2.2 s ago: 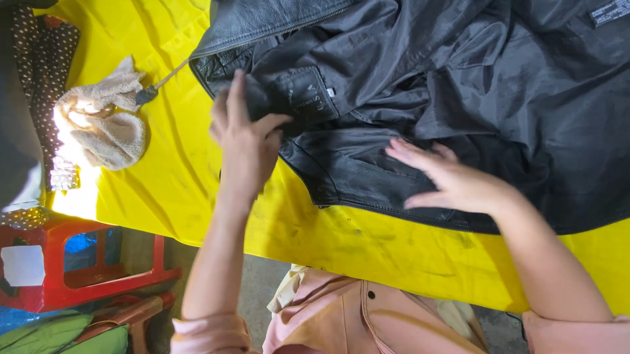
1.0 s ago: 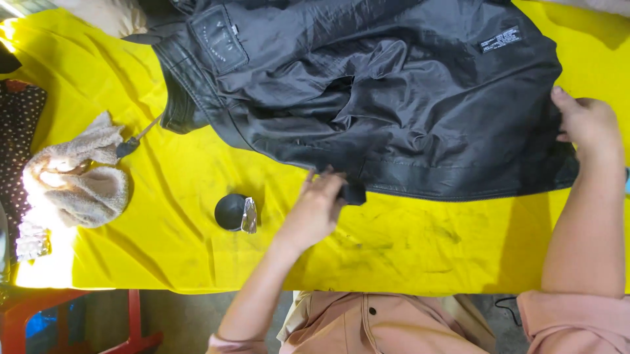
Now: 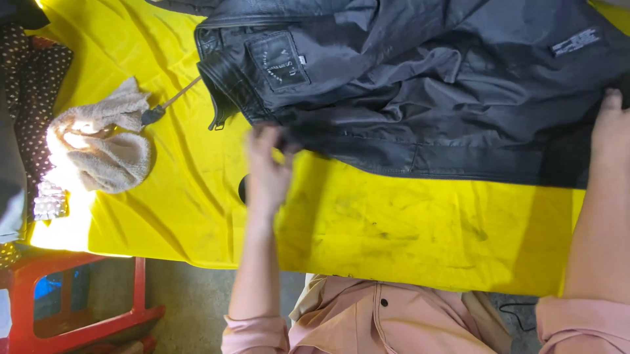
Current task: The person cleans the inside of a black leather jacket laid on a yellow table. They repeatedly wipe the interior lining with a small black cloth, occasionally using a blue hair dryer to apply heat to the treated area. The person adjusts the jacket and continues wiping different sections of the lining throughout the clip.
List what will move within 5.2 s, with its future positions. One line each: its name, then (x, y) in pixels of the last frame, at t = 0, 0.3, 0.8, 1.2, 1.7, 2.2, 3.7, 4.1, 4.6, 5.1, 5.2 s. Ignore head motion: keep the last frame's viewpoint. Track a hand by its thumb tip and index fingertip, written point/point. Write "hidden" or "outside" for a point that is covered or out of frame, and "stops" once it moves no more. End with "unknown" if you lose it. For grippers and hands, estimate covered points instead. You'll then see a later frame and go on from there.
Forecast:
small black cloth pad: (288, 138) (280, 125) (285, 125) (280, 123) (329, 160) (365, 165) (392, 152) (360, 149) (392, 146) (408, 164) (393, 166)
left hand: (300, 149)/(294, 132) (277, 122)/(273, 115) (275, 126)/(284, 117) (271, 132)/(271, 124) (329, 173)/(334, 159) (364, 176)/(369, 163) (394, 171)/(394, 152) (363, 157)/(368, 144) (391, 152)/(394, 149) (396, 166)/(402, 158) (385, 170)/(392, 164)
right hand: (618, 92)/(618, 108) (500, 144)/(496, 137) (448, 164)/(461, 126) (447, 169)/(460, 138) (394, 173)/(389, 146) (398, 179)/(400, 137) (414, 180)/(416, 135) (415, 170)/(420, 133) (418, 171)/(422, 133) stops

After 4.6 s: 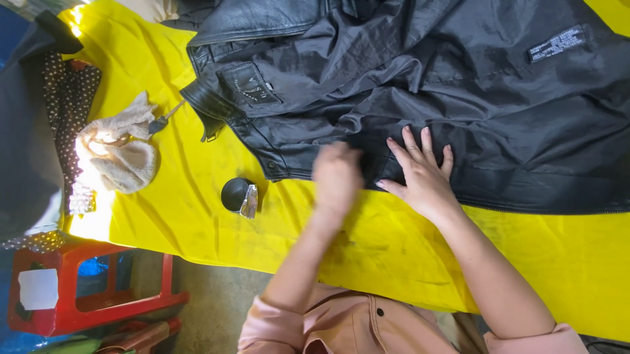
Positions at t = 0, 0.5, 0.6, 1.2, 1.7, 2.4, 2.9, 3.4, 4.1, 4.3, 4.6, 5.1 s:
small black cloth pad: (358, 157) (375, 176) (357, 178) (324, 182) (344, 183) (373, 181) (374, 176) (371, 181) (309, 205) (217, 202) (231, 196) (224, 190)
left hand: (356, 164)/(361, 160) (362, 177)/(369, 170) (348, 182)/(357, 175) (322, 189)/(333, 179) (340, 192)/(352, 180) (370, 175)/(375, 171) (372, 179)/(375, 168) (371, 184)/(373, 180) (304, 217)/(311, 202) (213, 213)/(216, 196) (230, 209)/(235, 197) (229, 204)/(228, 187)

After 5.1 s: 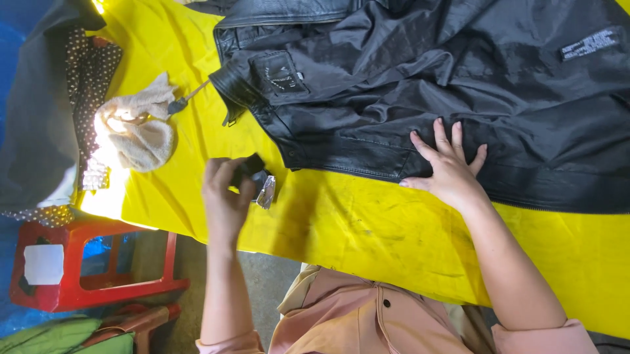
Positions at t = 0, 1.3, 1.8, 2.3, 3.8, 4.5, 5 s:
small black cloth pad: (249, 167) (382, 153) (378, 168) (329, 165) (344, 152) (318, 144) (330, 150)
left hand: (253, 182)/(253, 164) (379, 160)/(382, 148) (379, 177)/(380, 165) (327, 173)/(333, 161) (342, 159)/(346, 149) (323, 147)/(328, 140) (337, 159)/(341, 148)
right hand: (405, 180)/(413, 136) (409, 181)/(414, 136) (408, 183)/(413, 136) (407, 182)/(413, 136) (404, 185)/(424, 129) (402, 184)/(406, 136) (402, 183)/(411, 134)

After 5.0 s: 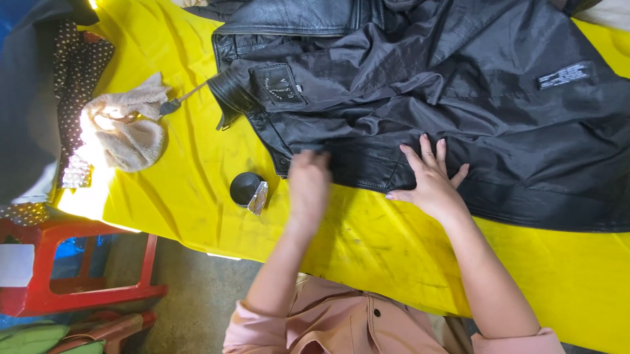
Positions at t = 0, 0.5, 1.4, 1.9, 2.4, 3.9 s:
black leather jacket: (417, 93) (417, 93) (417, 93) (411, 103) (412, 98) (352, 73)
small black cloth pad: (324, 159) (310, 161) (358, 160) (361, 158) (337, 100) (311, 165)
left hand: (330, 169)/(335, 159) (305, 167)/(312, 161) (341, 167)/(346, 148) (351, 164)/(354, 144) (341, 128)/(352, 110) (299, 156)/(319, 155)
right hand: (392, 195)/(402, 149) (390, 194)/(400, 149) (394, 180)/(400, 151) (601, 162)/outside outside/(623, 157) (550, 128)/(579, 111)

